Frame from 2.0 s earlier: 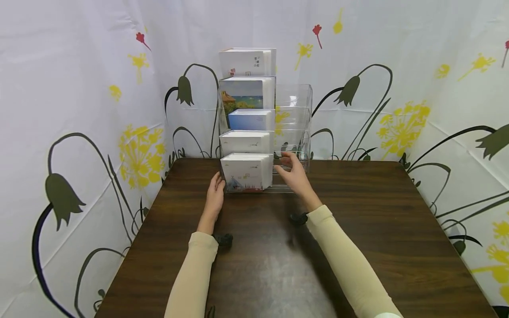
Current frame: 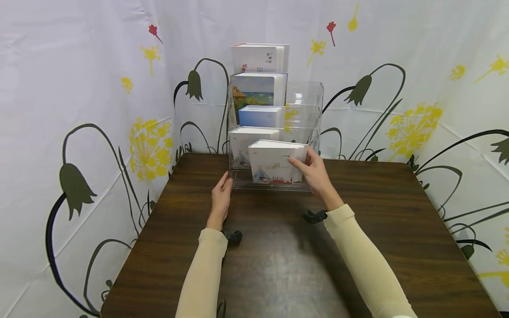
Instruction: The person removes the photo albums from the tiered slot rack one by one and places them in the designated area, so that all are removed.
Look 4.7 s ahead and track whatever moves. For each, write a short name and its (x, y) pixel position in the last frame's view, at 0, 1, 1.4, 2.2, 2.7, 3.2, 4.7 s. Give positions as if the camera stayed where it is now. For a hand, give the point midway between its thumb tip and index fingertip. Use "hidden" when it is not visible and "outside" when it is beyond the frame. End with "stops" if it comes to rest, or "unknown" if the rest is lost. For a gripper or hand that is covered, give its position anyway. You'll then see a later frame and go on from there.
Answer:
white photo album with teepee illustration: (276, 163) (353, 170) (350, 178) (338, 172) (340, 174) stops
right hand: (280, 154) (359, 154) (355, 163) (343, 160) (344, 158) (337, 152) (264, 150)

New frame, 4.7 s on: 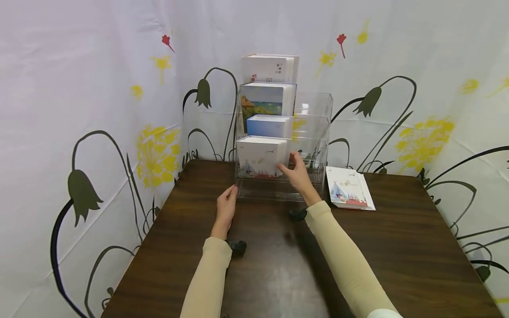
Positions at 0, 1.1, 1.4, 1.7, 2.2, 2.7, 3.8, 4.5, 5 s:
white photo album with teepee illustration: (262, 157) (261, 158) (266, 150) (276, 147) (305, 150) (353, 151) (398, 189) (394, 189) (392, 189)
right hand: (271, 159) (265, 158) (269, 153) (280, 149) (309, 151) (357, 154) (409, 186) unknown

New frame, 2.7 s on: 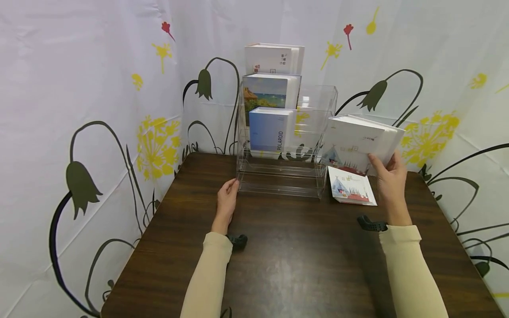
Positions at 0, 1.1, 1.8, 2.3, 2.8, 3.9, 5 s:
white photo album with teepee illustration: (359, 146) (399, 184) (397, 182) (395, 180) (392, 185) stops
right hand: (361, 149) (412, 182) unknown

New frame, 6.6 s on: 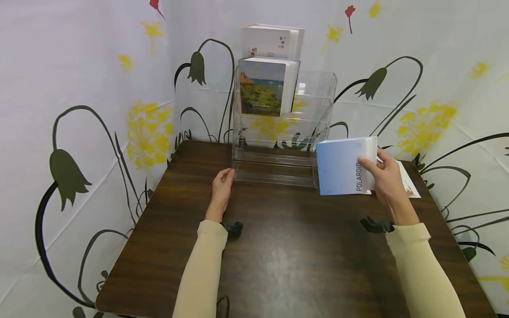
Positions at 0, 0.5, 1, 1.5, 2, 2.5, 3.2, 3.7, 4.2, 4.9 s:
blue Polaroid photo album: (346, 166) (356, 209) (356, 215) stops
photo album with coastal landscape painting: (267, 87) (267, 87) (267, 87) (267, 87) (267, 87) (267, 87) (267, 87) (266, 87) (264, 87) (277, 82)
right hand: (347, 154) (354, 197) (354, 204) (351, 214) (352, 213) (355, 176) (292, 91) (275, 82) (271, 80) (287, 73)

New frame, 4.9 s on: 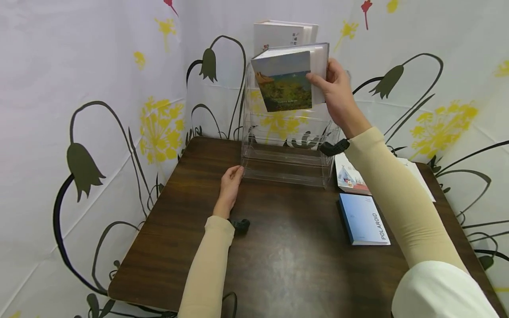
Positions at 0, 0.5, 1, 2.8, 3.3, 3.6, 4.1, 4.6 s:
photo album with coastal landscape painting: (289, 79) (328, 135) (391, 175) hidden (416, 213) stops
white photo album with room illustration: (285, 35) (285, 35) (285, 35) (285, 35) (285, 35) (285, 35) (285, 35) (295, 59)
right hand: (299, 70) (336, 119) (393, 161) unknown

